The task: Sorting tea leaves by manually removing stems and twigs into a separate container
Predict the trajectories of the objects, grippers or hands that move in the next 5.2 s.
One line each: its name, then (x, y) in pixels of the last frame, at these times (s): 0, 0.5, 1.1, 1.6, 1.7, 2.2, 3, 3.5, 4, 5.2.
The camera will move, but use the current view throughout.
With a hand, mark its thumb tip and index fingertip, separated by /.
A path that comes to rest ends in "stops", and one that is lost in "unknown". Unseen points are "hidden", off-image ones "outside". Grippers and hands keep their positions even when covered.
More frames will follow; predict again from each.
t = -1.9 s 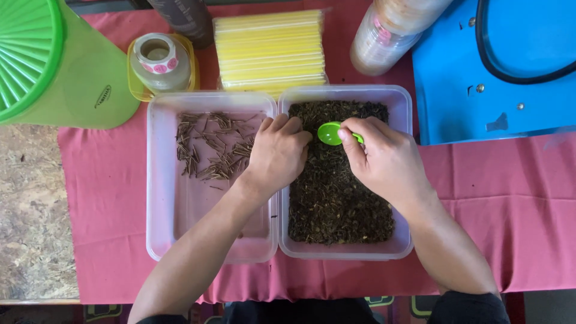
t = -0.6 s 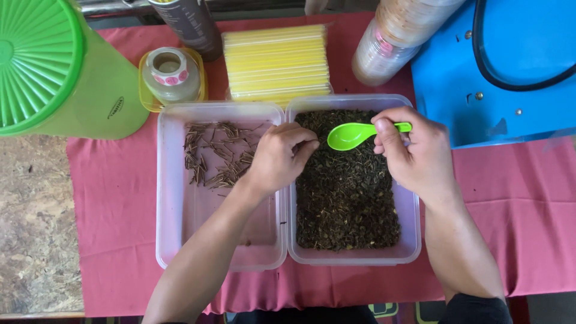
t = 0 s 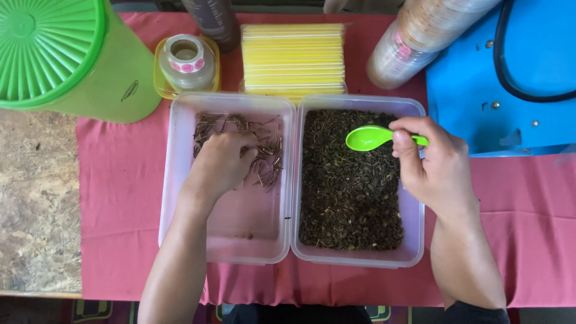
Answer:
green plastic spoon: (379, 137) (388, 150) (389, 133) (384, 138) (385, 138) (384, 139) (365, 137) (366, 135) (362, 152) (384, 126)
left hand: (250, 151)/(262, 148) (323, 149)/(318, 150) (324, 138)/(322, 142) (325, 140)/(326, 139) (325, 140)/(325, 139) (327, 139)/(328, 139) (330, 147)/(328, 147) (315, 127)/(321, 132) (257, 155)/(251, 161) (303, 157)/(305, 159)
right hand: (399, 134)/(394, 127) (402, 148)/(401, 139) (399, 131)/(404, 135) (397, 122)/(398, 129) (398, 120)/(399, 126) (401, 115)/(395, 124) (385, 121)/(380, 130) (384, 128)/(378, 132) (373, 136)/(374, 142) (393, 135)/(383, 122)

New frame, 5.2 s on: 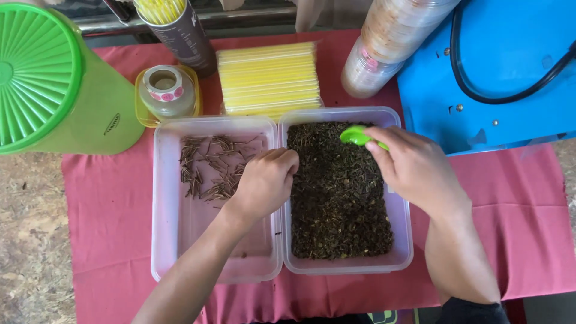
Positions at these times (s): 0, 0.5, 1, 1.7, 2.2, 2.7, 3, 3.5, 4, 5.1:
green plastic spoon: (360, 137) (358, 141) (339, 154) (341, 168) (364, 147) (359, 151) (346, 139) (345, 151) (336, 154) (331, 156)
left hand: (288, 172)/(290, 173) (289, 167)/(292, 165) (289, 164)/(295, 163) (289, 163)/(294, 163) (289, 161)/(297, 160) (299, 161)/(299, 158) (298, 160)/(301, 158) (301, 161)/(304, 156) (310, 164)/(303, 162) (308, 165)/(300, 164)
right hand: (368, 144)/(359, 133) (369, 147)/(361, 136) (350, 159)/(339, 147) (354, 167)/(340, 162) (371, 146)/(367, 142) (366, 147)/(366, 151) (353, 145)/(347, 140) (355, 141)/(350, 145) (350, 142)/(340, 147) (347, 151)/(338, 152)

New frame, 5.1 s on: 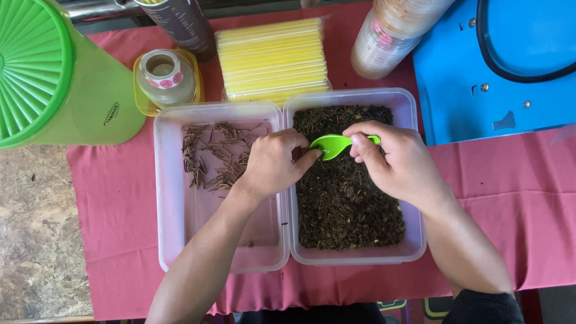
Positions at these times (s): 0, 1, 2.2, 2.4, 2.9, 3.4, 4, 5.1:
green plastic spoon: (339, 143) (380, 131) (350, 136) (347, 136) (340, 139) (338, 140) (343, 135) (341, 145)
left hand: (315, 152)/(307, 152) (312, 147)/(307, 148) (312, 148)/(311, 146) (313, 148)/(313, 145) (313, 149)/(315, 146) (313, 148)/(314, 145) (309, 145)/(311, 141) (231, 160)/(231, 157)
right hand: (356, 137)/(347, 139) (391, 127)/(393, 130) (367, 121)/(359, 131) (362, 124)/(354, 133) (355, 128)/(349, 138) (352, 131)/(345, 138) (356, 127)/(351, 129) (357, 136)/(352, 141)

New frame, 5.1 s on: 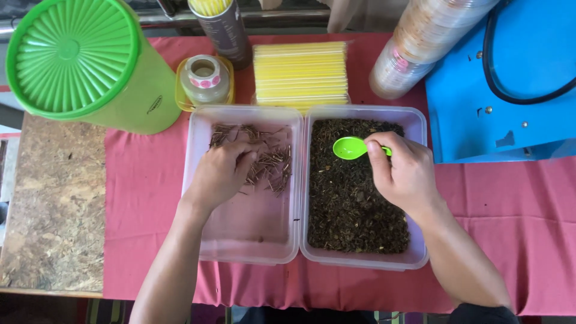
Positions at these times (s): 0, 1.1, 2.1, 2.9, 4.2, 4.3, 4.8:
green plastic spoon: (357, 148) (371, 155) (375, 158) (347, 143) (358, 117) (360, 118) (358, 147)
left hand: (255, 155)/(254, 153) (333, 161)/(333, 158) (323, 147)/(332, 144) (316, 138)/(326, 136) stops
right hand: (372, 141)/(367, 146) (377, 161)/(375, 163) (366, 158)/(366, 174) (359, 152)/(345, 140) (368, 140)/(359, 122) (366, 138)/(358, 121) (371, 146)/(360, 149)

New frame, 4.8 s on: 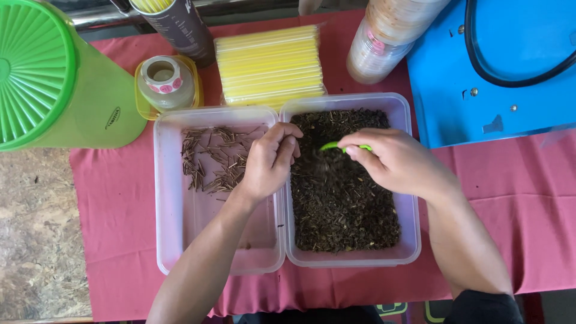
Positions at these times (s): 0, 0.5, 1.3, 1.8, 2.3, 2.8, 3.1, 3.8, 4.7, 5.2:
green plastic spoon: (336, 145) (344, 117) (326, 140) (354, 151) (367, 147) (361, 146) (343, 134) (334, 146) (339, 141) (340, 144)
left hand: (289, 138)/(301, 136) (290, 138)/(302, 137) (291, 139)/(302, 137) (298, 139)/(305, 138) (299, 143)/(307, 141) (298, 146)/(306, 144) (293, 138)/(304, 137) (299, 142)/(309, 140) (315, 164)/(317, 161) (314, 169)/(316, 164)
right hand: (349, 144)/(339, 147) (356, 130)/(345, 116) (335, 139)/(327, 141) (367, 139)/(359, 153) (375, 141)/(373, 143) (372, 143)/(369, 140) (356, 142)/(348, 132) (344, 133)/(338, 143) (355, 122)/(344, 131) (356, 124)/(346, 134)

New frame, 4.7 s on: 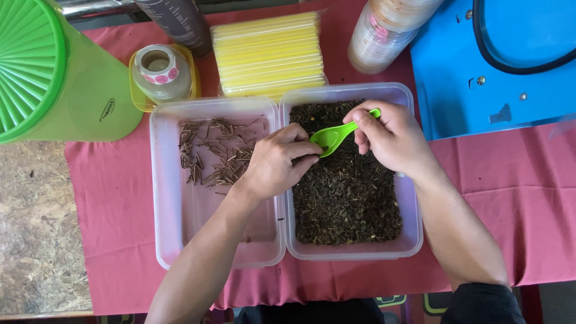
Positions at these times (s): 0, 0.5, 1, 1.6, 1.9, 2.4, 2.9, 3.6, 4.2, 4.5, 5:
green plastic spoon: (341, 133) (342, 136) (346, 137) (348, 138) (357, 132) (360, 119) (350, 127) (364, 137) (356, 116) (342, 115) (359, 158)
left hand: (316, 157)/(319, 153) (315, 161)/(317, 157) (315, 162)/(321, 153) (319, 162)/(321, 160) (317, 150)/(321, 150) (312, 144)/(317, 136) (312, 143)/(317, 141) (313, 146)/(313, 141) (306, 134)/(311, 138) (308, 138)/(311, 139) (308, 141)/(311, 138)
right hand: (358, 114)/(347, 123) (359, 115)/(349, 125) (360, 115)/(350, 127) (363, 115)/(353, 128) (371, 119)/(365, 127) (368, 122)/(366, 128) (356, 129)/(357, 134) (369, 124)/(368, 144) (367, 118)/(361, 117) (352, 121)/(345, 115) (372, 152)/(363, 162)

